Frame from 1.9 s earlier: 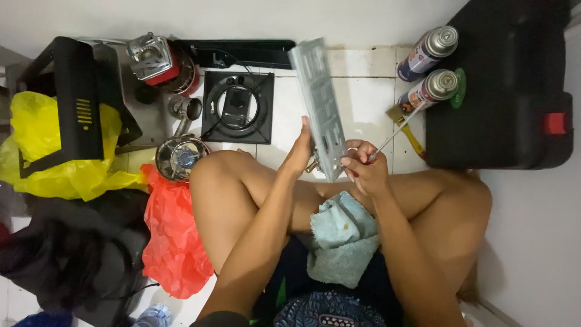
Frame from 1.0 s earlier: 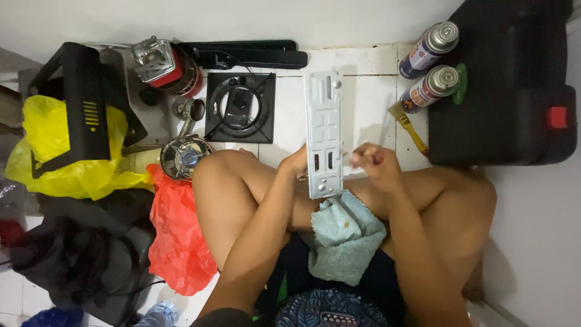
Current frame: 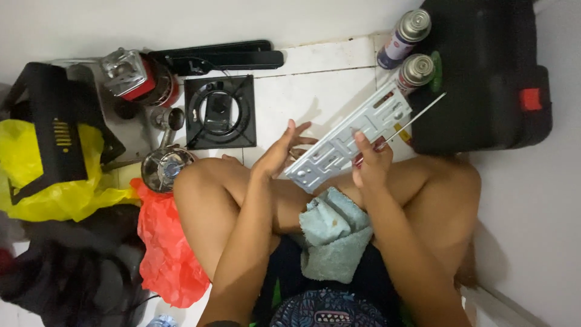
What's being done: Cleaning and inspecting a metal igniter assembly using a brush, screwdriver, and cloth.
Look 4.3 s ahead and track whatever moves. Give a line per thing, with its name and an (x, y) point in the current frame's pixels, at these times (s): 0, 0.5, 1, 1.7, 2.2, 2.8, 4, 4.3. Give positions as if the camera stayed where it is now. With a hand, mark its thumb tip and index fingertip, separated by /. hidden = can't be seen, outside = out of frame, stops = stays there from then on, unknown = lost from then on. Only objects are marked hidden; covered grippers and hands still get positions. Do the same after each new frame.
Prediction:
silver metal igniter assembly plate: (349, 138) (346, 134) (353, 128) (344, 127) (341, 127) (339, 130) (343, 133) (345, 133)
red-handled screwdriver: (390, 138) (380, 142) (384, 143) (373, 142) (370, 143) (389, 141) (325, 170) (324, 170)
left hand: (288, 118)/(308, 123) (288, 123)/(294, 140) (299, 132)/(302, 138) (298, 132)/(301, 129) (296, 131)/(298, 129) (295, 131)/(297, 130) (300, 136)/(300, 130) (301, 136)/(301, 130)
right hand: (356, 131)/(368, 135) (365, 129)/(364, 137) (369, 124)/(369, 135) (361, 123)/(359, 135) (357, 124)/(355, 137) (367, 131)/(364, 142) (330, 180)/(324, 183) (330, 180)/(323, 184)

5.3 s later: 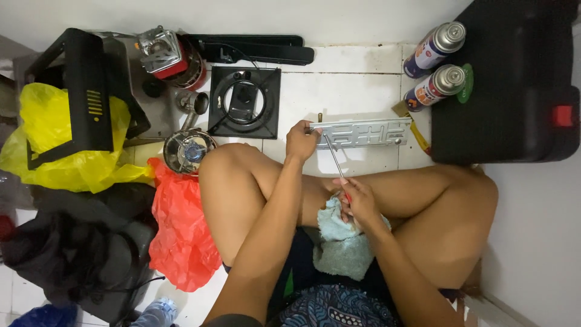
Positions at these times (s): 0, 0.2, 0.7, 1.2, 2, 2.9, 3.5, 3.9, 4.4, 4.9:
red-handled screwdriver: (339, 169) (339, 168) (337, 169) (345, 163) (344, 130) (346, 131) (339, 134) (346, 136) (344, 130) (340, 139)
right hand: (343, 178)/(336, 181) (343, 178)/(337, 182) (343, 175)/(331, 179) (345, 175)/(343, 175) (339, 118)/(348, 125) (365, 101)/(350, 125) (343, 109)/(344, 138) (344, 135)/(334, 114) (360, 101)/(358, 119) (352, 119)/(348, 136)

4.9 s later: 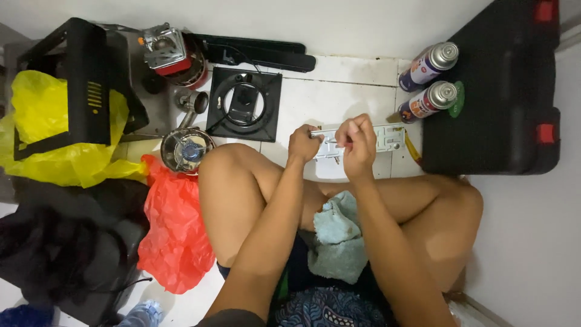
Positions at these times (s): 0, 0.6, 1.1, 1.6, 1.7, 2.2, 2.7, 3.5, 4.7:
right hand: (355, 122)/(350, 139) (362, 129)/(348, 144) (377, 125)/(353, 142) (371, 123)/(370, 138) (369, 123)/(368, 138) (364, 120)/(351, 141) (355, 115)/(363, 129) (370, 115)/(351, 133) (341, 134)/(354, 129)

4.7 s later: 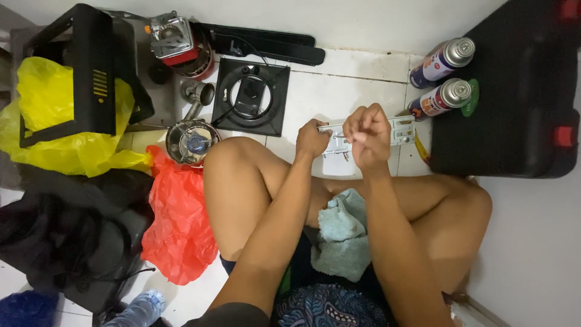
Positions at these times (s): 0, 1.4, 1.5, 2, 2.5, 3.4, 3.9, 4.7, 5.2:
red-handled screwdriver: (356, 138) (351, 132) (352, 131) (355, 134) (355, 133) (353, 130) (359, 130) (330, 181) (335, 176)
right hand: (354, 131)/(367, 127) (358, 124)/(364, 125) (359, 124)/(361, 125) (371, 118)/(357, 121) (369, 120)/(367, 124) (379, 121)/(366, 122) (397, 121)/(377, 119) (356, 139)/(353, 150) (330, 177)/(334, 175)

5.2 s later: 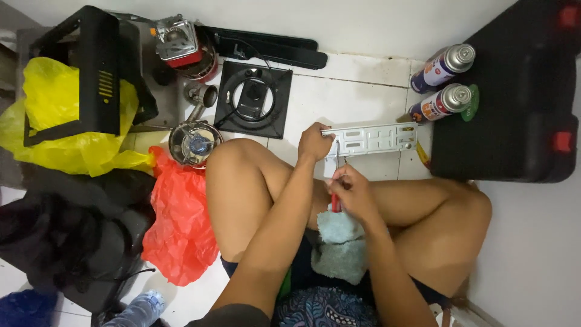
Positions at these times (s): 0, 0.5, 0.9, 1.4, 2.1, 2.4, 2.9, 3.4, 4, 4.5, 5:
red-handled screwdriver: (336, 180) (359, 158) (368, 155) (365, 150) (364, 147) (361, 144) (365, 145) (359, 144) (361, 143) (360, 137) (365, 138)
right hand: (331, 181)/(335, 179) (371, 196)/(357, 149) (366, 152)/(358, 155) (363, 144)/(356, 150) (352, 136)/(363, 145) (350, 134)/(360, 143) (359, 134)/(366, 142) (349, 139)/(359, 142) (359, 138)/(363, 138) (351, 132)/(374, 133) (362, 134)/(364, 131)

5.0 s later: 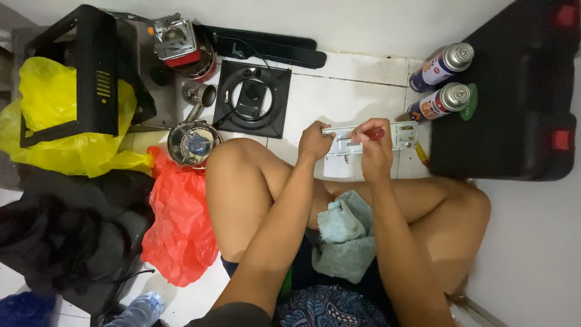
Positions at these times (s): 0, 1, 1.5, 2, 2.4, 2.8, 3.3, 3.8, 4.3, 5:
red-handled screwdriver: (365, 135) (367, 132) (365, 134) (362, 131) (365, 129) (365, 125) (362, 127) (366, 128) (367, 125) (373, 126)
right hand: (362, 131)/(365, 128) (392, 124)/(387, 123) (404, 123)/(379, 114) (399, 119)/(379, 119) (407, 119)/(382, 116) (397, 114)/(379, 104) (378, 115)/(372, 114) (405, 121)/(390, 110) (404, 115)/(389, 103) (413, 118)/(400, 103)

